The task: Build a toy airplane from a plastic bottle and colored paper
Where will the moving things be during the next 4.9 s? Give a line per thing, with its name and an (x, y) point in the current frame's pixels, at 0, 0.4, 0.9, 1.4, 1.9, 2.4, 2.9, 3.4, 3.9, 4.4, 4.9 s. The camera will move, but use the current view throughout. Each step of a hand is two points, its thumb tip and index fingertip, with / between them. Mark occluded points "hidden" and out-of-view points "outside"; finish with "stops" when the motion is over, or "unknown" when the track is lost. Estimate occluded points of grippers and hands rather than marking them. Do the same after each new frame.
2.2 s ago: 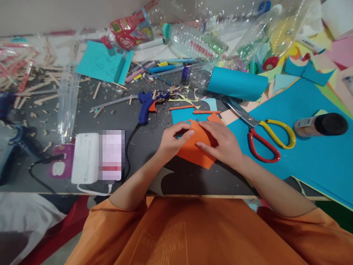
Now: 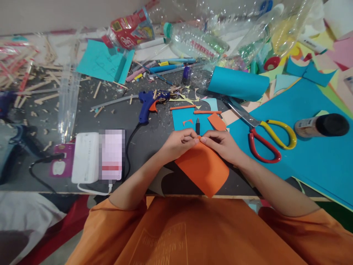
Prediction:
orange paper sheet: (203, 166) (203, 168) (191, 144) (208, 148) (199, 167) (219, 154) (205, 135) (204, 124) (200, 125) (189, 125) (182, 129)
left hand: (199, 140)/(192, 144) (198, 141)/(191, 147) (178, 124)/(175, 132) (194, 140)/(183, 148) (200, 150)/(186, 154) (201, 144)/(184, 152) (184, 121)/(180, 132) (187, 123)/(193, 121) (185, 126)/(178, 121) (180, 116)/(180, 117) (178, 121)/(176, 115)
right hand: (199, 138)/(203, 147) (198, 142)/(205, 151) (208, 132)/(212, 141) (215, 124)/(218, 132) (199, 144)/(204, 151) (220, 124)/(227, 132) (224, 118)/(224, 122) (218, 120)/(219, 112) (218, 123)/(220, 116) (203, 135)/(207, 127) (249, 124)/(248, 122)

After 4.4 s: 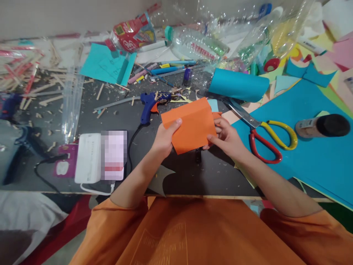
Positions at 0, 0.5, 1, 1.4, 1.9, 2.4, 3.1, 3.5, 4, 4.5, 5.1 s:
orange paper sheet: (190, 126) (184, 129) (179, 138) (175, 142) (173, 139) (174, 140) (176, 140) (177, 141) (181, 142) (181, 142) (185, 145)
red and yellow scissors: (256, 125) (256, 125) (256, 126) (286, 143) (246, 147) (246, 147) (245, 147) (240, 145) (234, 147) (234, 146) (231, 147)
left hand: (182, 117)/(181, 118) (180, 122)/(178, 116) (176, 135)/(173, 125) (173, 139)/(170, 125) (168, 137)/(163, 122) (170, 139)/(164, 122) (172, 138)/(166, 123) (174, 138)/(168, 124) (178, 141)/(174, 127) (178, 140)/(174, 127) (183, 143)/(180, 131)
right hand: (205, 136)/(208, 127) (250, 125)/(249, 122) (261, 141)/(259, 122) (271, 147)/(274, 138) (244, 161)/(238, 144) (242, 159)/(235, 142) (240, 157)/(234, 145) (234, 154)/(229, 140) (228, 157)/(226, 143) (228, 158)/(225, 145) (225, 158)/(224, 145)

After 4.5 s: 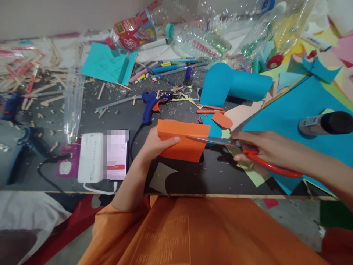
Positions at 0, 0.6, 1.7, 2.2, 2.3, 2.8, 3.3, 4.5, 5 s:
orange paper sheet: (183, 141) (188, 143) (192, 124) (175, 115) (171, 111) (183, 120) (191, 128) (170, 106) (181, 110)
red and yellow scissors: (237, 144) (234, 145) (242, 140) (228, 143) (231, 148) (242, 119) (221, 113) (241, 139) (235, 144)
left hand: (181, 139)/(176, 126) (185, 142)/(182, 130) (173, 131)/(175, 121) (178, 124)/(179, 124) (172, 121)/(173, 121) (175, 125)/(174, 121) unknown
right hand: (231, 157)/(227, 143) (228, 157)/(226, 144) (230, 148)/(229, 139) (219, 152)/(222, 148) (224, 157)/(223, 153) (239, 117)/(227, 127) (205, 126)/(201, 122) (243, 152)/(245, 155) (235, 155)/(233, 159)

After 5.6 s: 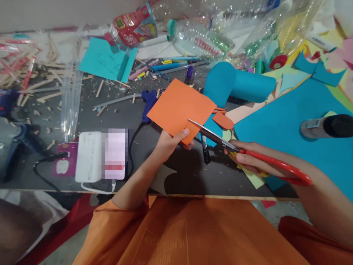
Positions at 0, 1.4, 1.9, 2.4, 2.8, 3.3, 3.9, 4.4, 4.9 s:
orange paper sheet: (181, 111) (180, 112) (177, 109) (171, 107) (167, 117) (174, 132) stops
red and yellow scissors: (233, 148) (232, 148) (231, 149) (266, 138) (264, 132) (262, 126) stops
small orange paper piece: hidden hidden hidden (186, 132) (183, 142) (192, 150) (192, 127) (199, 135) (198, 134)
black pen: (205, 146) (205, 146) (205, 146) (205, 146) (205, 146) (205, 146) (207, 131) (245, 121) (232, 138)
left hand: (190, 130)/(188, 135) (192, 130)/(189, 132) (193, 130)/(189, 134) (186, 126)/(184, 132) (182, 129)/(184, 134) (193, 152)/(195, 154) (191, 128)/(189, 120) (196, 136)/(193, 135) (198, 137)/(190, 140)
right hand: (231, 158)/(230, 161) (227, 157)/(229, 160) (225, 159)/(225, 159) (259, 151)/(253, 143) (258, 141)/(262, 130) (244, 133)/(242, 125) (206, 134)/(199, 121) (218, 124)/(220, 122) (213, 124)/(212, 121)

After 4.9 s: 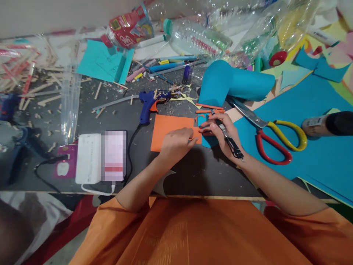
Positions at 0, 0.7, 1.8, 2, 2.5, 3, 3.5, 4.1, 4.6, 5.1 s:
left hand: (197, 137)/(189, 140) (199, 148)/(201, 148) (206, 152)/(205, 149) (206, 152)/(204, 150) (206, 151)/(202, 149) (206, 150)/(202, 150) (206, 150)/(202, 149) stops
right hand: (211, 124)/(210, 121) (208, 125)/(208, 121) (200, 133)/(200, 139) (200, 133)/(199, 139) (200, 133)/(199, 139) (200, 132)/(199, 139) (201, 131)/(200, 138) (203, 129)/(204, 137) (204, 128)/(208, 136) (208, 129)/(213, 136)

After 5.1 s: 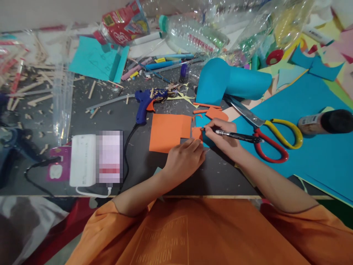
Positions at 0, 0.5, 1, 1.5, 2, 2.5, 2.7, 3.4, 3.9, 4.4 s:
small orange paper piece: (197, 134) (197, 134) (197, 134) (197, 134) (197, 134) (202, 130) (202, 134) (188, 123) stops
black pen: (232, 135) (232, 135) (234, 135) (237, 134) (225, 145) (236, 141) (242, 143) (211, 141) stops
left hand: (202, 150)/(201, 147) (203, 149)/(201, 146) (203, 149)/(201, 145) (203, 150)/(201, 145) (203, 148)/(200, 149) (199, 143)/(199, 133) (198, 138)/(194, 130) (192, 128)/(180, 134) (189, 126)/(186, 137) (187, 125)/(183, 138)
right hand: (206, 129)/(210, 136) (205, 129)/(209, 136) (208, 130)/(211, 136) (210, 130)/(212, 136) (203, 130)/(198, 125) (207, 129)/(211, 119) (210, 131)/(216, 121) (207, 130)/(194, 128) (224, 128)/(219, 124) (262, 137)/(265, 119)

